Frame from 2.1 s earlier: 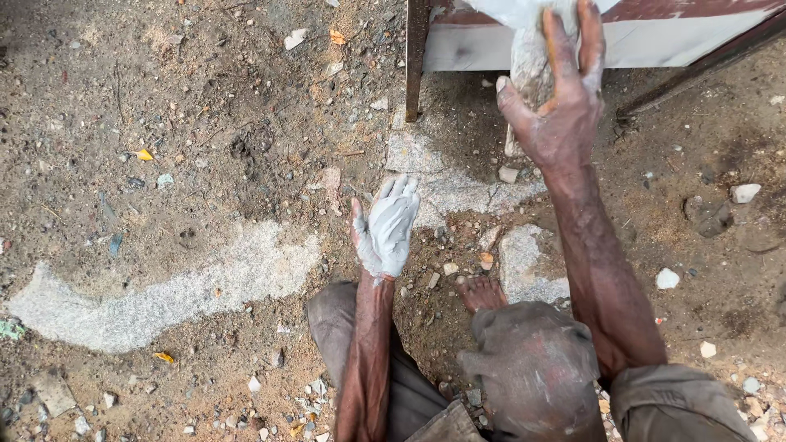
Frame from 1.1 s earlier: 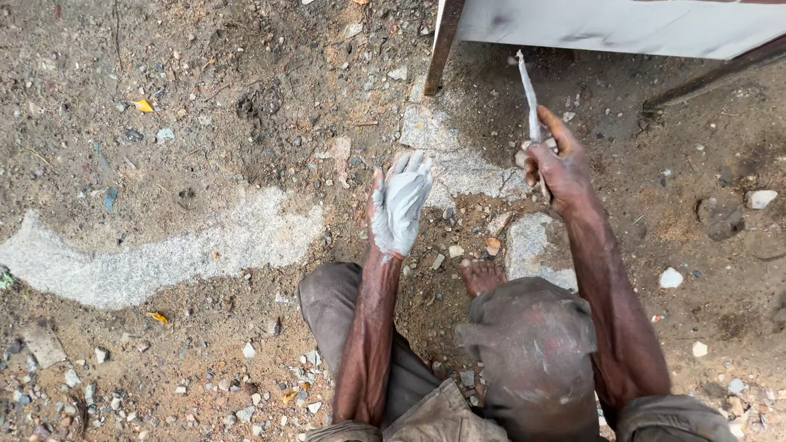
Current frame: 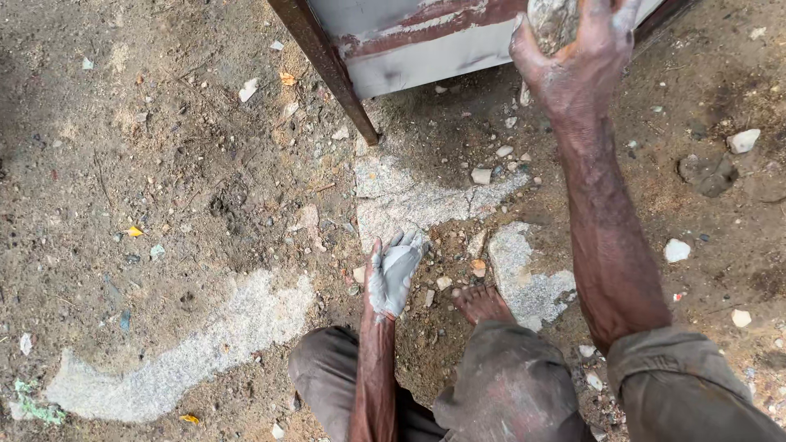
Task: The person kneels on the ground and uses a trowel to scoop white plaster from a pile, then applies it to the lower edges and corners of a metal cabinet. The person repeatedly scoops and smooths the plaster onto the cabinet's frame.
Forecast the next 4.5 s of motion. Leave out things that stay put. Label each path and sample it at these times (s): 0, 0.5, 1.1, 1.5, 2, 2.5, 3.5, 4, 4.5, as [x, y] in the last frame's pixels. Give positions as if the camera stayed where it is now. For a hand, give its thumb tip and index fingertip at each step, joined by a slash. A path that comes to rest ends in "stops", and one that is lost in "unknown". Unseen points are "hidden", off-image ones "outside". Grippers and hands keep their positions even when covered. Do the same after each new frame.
wide plaster-coated putty scraper: [553, 22] [520, 41] [490, 59] [454, 189] [514, 232] outside [550, 142] [458, 203] [473, 238]
left hand: [375, 241]/[401, 233] [377, 253]/[404, 245] [382, 253]/[409, 244] [374, 167]/[412, 138] [360, 167]/[447, 150] [347, 223]/[406, 201] [359, 195]/[409, 166] [333, 191]/[370, 141] [327, 163]/[395, 134]

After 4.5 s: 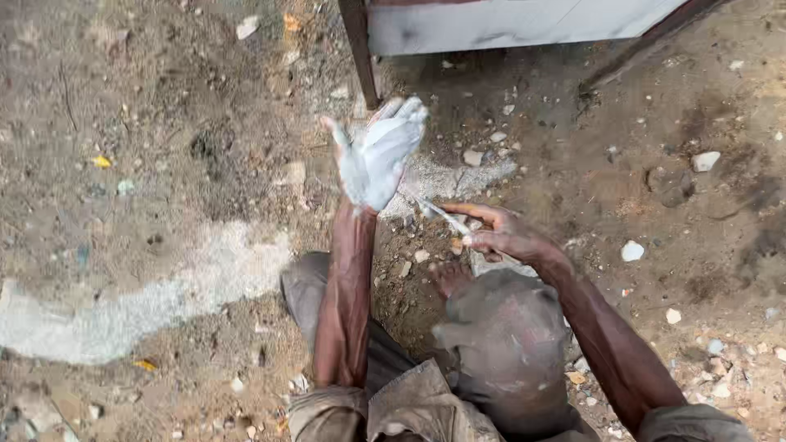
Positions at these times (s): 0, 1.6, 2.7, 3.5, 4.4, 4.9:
wide plaster-coated putty scraper: [454, 222] outside [520, 156] outside [469, 197] [537, 179]
left hand: [324, 125]/[395, 107] [358, 210]/[390, 205] [362, 110]/[425, 77] [368, 175]/[403, 168] [406, 127]/[464, 105] [409, 149]/[475, 132]
right hand: [469, 236]/[452, 201] outside [521, 210]/[529, 150] [627, 31]/outside [481, 245]/[482, 183] [563, 210]/[514, 178]

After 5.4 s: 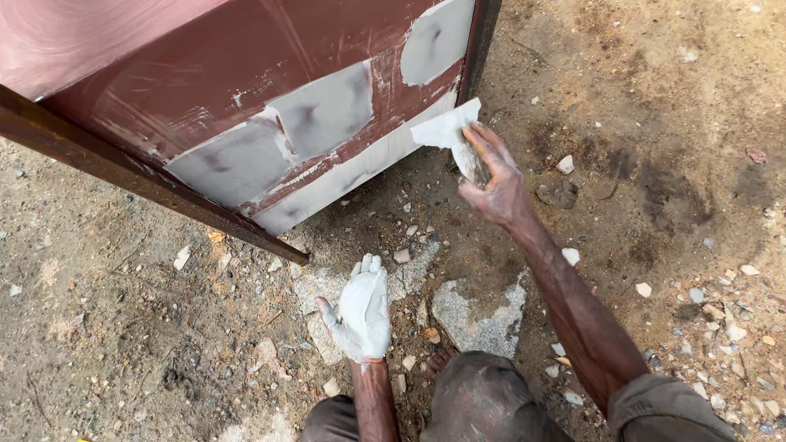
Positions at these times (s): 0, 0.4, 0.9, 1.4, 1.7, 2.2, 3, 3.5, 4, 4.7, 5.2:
wide plaster-coated putty scraper: [456, 138] [420, 63] [421, 115] [450, 250] [412, 307] [401, 264] [415, 265] [431, 278] [454, 158] hidden hidden
left hand: [314, 301]/[358, 261] [315, 338]/[357, 301] [318, 332]/[360, 299] [339, 279]/[370, 257] [364, 261]/[384, 252] [307, 278]/[347, 252] [325, 275]/[349, 258] [297, 284]/[329, 266] [288, 335]/[317, 315] [317, 305]/[346, 289] [322, 315]/[348, 298]
right hand: [473, 187]/[474, 136] [437, 107]/[447, 48] [431, 154]/[435, 105] [469, 259]/[444, 243] [434, 304]/[409, 302] [421, 303]/[396, 251] [432, 287]/[415, 250] [448, 293]/[426, 271] [451, 168]/[464, 143] unknown

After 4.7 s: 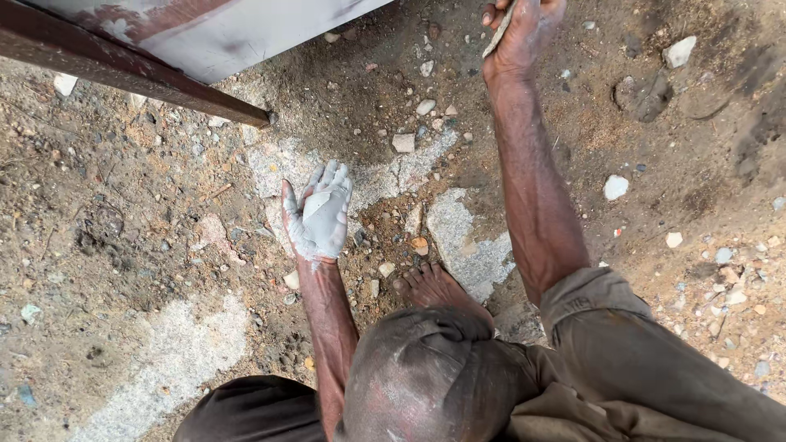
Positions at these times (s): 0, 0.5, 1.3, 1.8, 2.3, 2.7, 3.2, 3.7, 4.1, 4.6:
wide plaster-coated putty scraper: hidden hidden [393, 181] [399, 203] [541, 11] [491, 5] [328, 40] [412, 107] [355, 195] [366, 197]
left hand: [281, 185]/[322, 165] [288, 196]/[324, 176] [293, 153]/[335, 103] [280, 99]/[351, 83] [301, 179]/[336, 161] [306, 193]/[341, 175] [280, 213]/[311, 185] [261, 183]/[298, 145] [268, 181]/[294, 130] [255, 161]/[320, 108]

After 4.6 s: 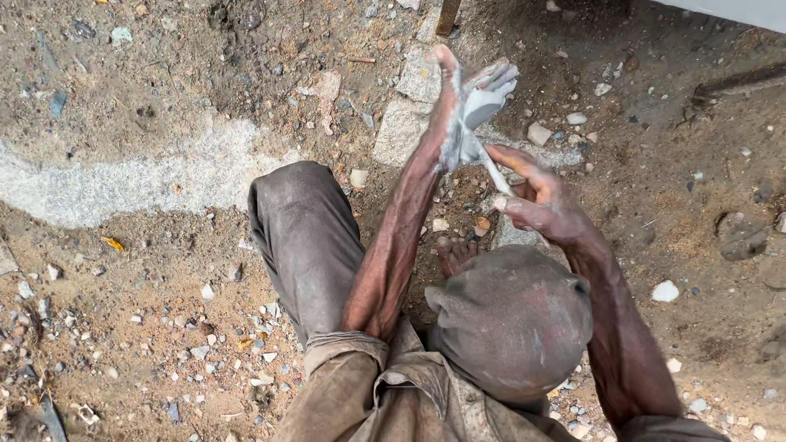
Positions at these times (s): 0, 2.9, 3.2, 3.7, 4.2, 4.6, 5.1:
wide plaster-coated putty scraper: [483, 157] outside [643, 57] [710, 41] outside [610, 100] [544, 161]
left hand: [438, 56]/[501, 60] [432, 103]/[462, 98] [455, 102]/[486, 100] [425, 108]/[457, 100] [430, 108]/[460, 103] [477, 86]/[510, 86] [435, 49]/[506, 23]
right hand: [503, 210]/[497, 158] [705, 39]/outside [627, 112]/[672, 50] unknown

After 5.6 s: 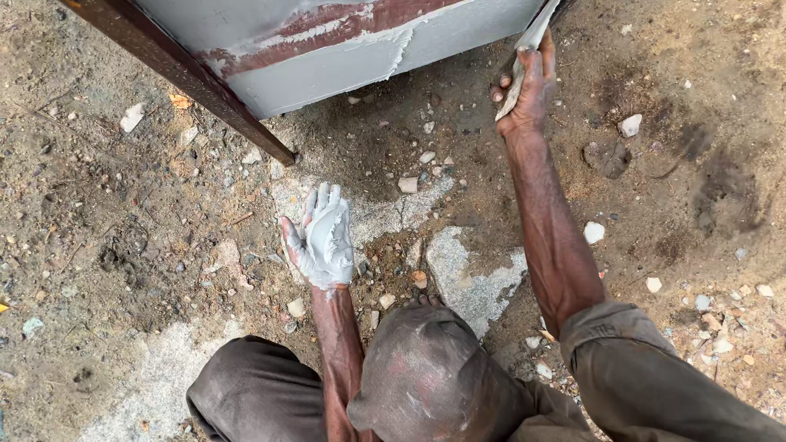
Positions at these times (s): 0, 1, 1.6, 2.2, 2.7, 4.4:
wide plaster-coated putty scraper: [526, 52] [493, 66] [419, 122] [404, 220] [520, 65] [376, 226]
left hand: [278, 221]/[313, 190] [295, 227]/[324, 201] [293, 195]/[316, 171] [286, 197]/[327, 151] [280, 223]/[320, 191] [270, 224]/[298, 176]
right hand: [524, 47]/[549, 21] [501, 39]/[529, 21] [428, 140]/[424, 101] [430, 259]/[405, 213] [524, 40]/[552, 18] [409, 258]/[377, 217]

